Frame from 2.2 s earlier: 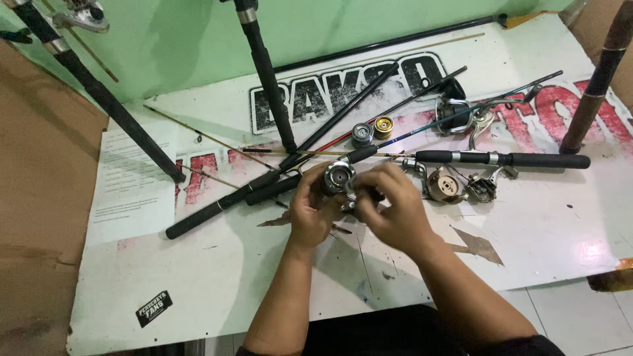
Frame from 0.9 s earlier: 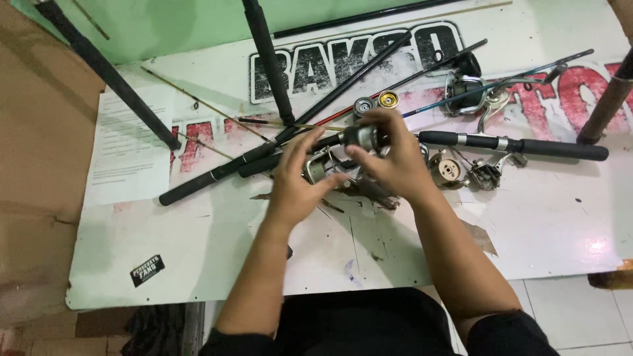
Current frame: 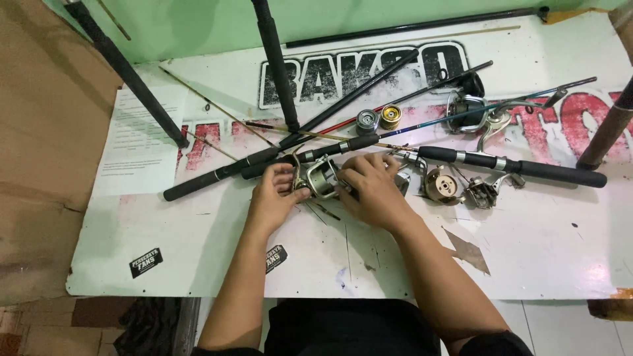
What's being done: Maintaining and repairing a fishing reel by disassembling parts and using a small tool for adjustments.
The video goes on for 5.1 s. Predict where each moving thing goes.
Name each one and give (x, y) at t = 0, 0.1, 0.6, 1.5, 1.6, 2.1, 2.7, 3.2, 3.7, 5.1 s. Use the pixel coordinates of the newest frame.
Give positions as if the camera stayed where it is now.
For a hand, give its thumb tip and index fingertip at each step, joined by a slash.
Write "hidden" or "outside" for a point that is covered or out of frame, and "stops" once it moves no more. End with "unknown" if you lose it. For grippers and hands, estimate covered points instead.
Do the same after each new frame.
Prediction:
silver-gold spinning reel body: (320, 179) (317, 180) (306, 171) (292, 157) (298, 153) (309, 151) (313, 151) (305, 154) (309, 152) (322, 152)
left hand: (310, 192)/(288, 166) (311, 195)/(287, 168) (316, 166)/(312, 145) (318, 160)/(323, 144) (322, 157)/(327, 145) (337, 159)/(334, 149) (332, 158)/(332, 146) (331, 159)/(328, 150) (319, 160)/(325, 145) (326, 163)/(328, 147)
right hand: (341, 192)/(338, 180) (341, 193)/(337, 182) (337, 169)/(343, 145) (334, 161)/(346, 138) (329, 163)/(341, 143) (330, 166)/(341, 146) (339, 163)/(357, 147) (330, 164)/(346, 144) (388, 145)/(390, 133) (382, 155)/(378, 149)

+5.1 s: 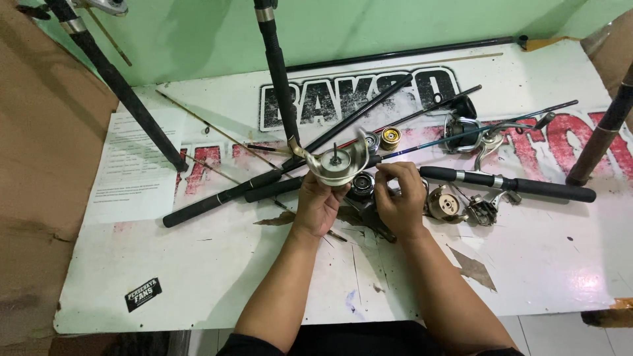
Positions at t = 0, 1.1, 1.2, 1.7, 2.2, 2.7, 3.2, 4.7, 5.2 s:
right hand: (382, 170)/(379, 165) (362, 160)/(370, 156) (397, 144)/(402, 138) (378, 159)/(379, 158) (376, 161)/(377, 159) (352, 179)/(361, 165) (385, 159)/(389, 151) (353, 174)/(359, 151) (330, 186)/(361, 136)

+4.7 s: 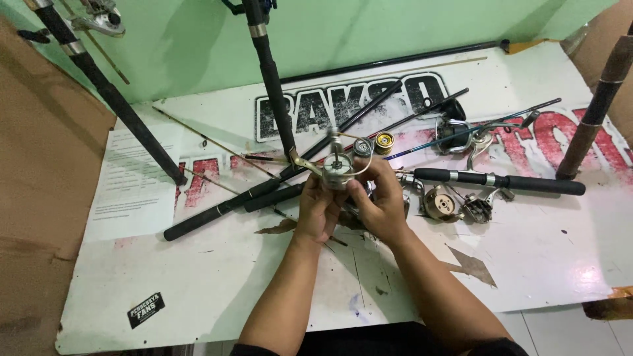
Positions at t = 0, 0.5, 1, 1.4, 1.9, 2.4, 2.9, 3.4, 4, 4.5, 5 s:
right hand: (349, 180)/(354, 158) (328, 193)/(355, 143) (351, 182)/(357, 162) (352, 188)/(361, 170) (353, 185)/(362, 169) (358, 180)/(363, 164) (386, 168)/(370, 190) (374, 177)/(366, 197) (362, 185)/(368, 164) (359, 184)/(359, 167) (381, 178)/(374, 200)

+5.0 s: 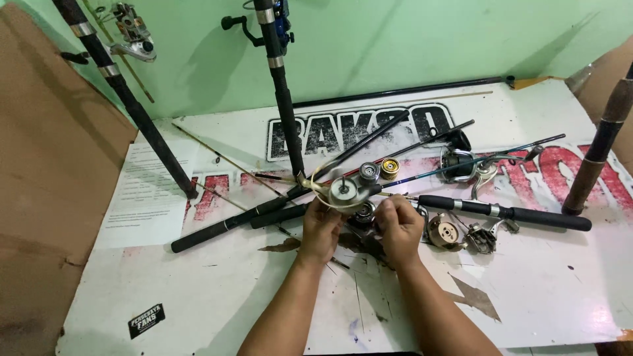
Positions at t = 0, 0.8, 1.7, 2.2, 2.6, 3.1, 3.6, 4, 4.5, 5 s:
silver-gold spinning reel body: (342, 194) (341, 191) (346, 199) (332, 194) (319, 196) (334, 204) (340, 209) stops
small gray piece of sandpaper: hidden hidden hidden (377, 227) (381, 227) (365, 207) (359, 200) stops
left hand: (337, 210)/(333, 197) (342, 199)/(336, 187) (341, 210)/(338, 193) (330, 202)/(329, 188) (307, 197)/(309, 186) (335, 210)/(330, 196) (352, 218)/(343, 204) (352, 216)/(341, 202) (351, 216)/(341, 205) (351, 219)/(339, 207)
right hand: (387, 201)/(379, 222) (355, 227)/(350, 233) (351, 213)/(374, 181) (371, 198)/(378, 183) (384, 229)/(387, 212) (380, 202)/(375, 194) (363, 206)/(362, 203) (358, 212)/(357, 205) stops

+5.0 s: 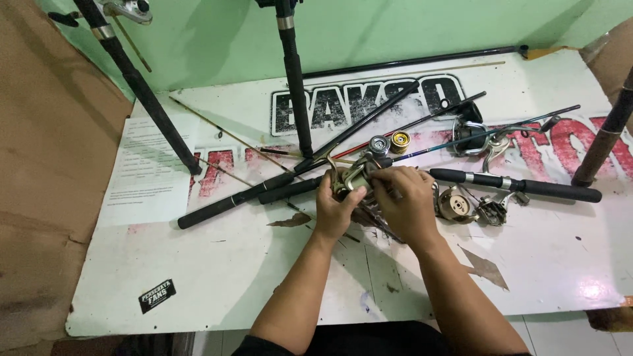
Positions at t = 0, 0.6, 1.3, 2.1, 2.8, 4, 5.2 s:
left hand: (365, 190)/(352, 178) (364, 187)/(351, 175) (358, 183)/(349, 172) (352, 182)/(339, 167) (356, 185)/(339, 169) stops
right hand: (375, 183)/(371, 176) (379, 175)/(377, 170) (376, 174)/(375, 168) (374, 170)/(375, 162) (373, 176)/(373, 168) (380, 172)/(380, 167) (376, 174)/(375, 170)

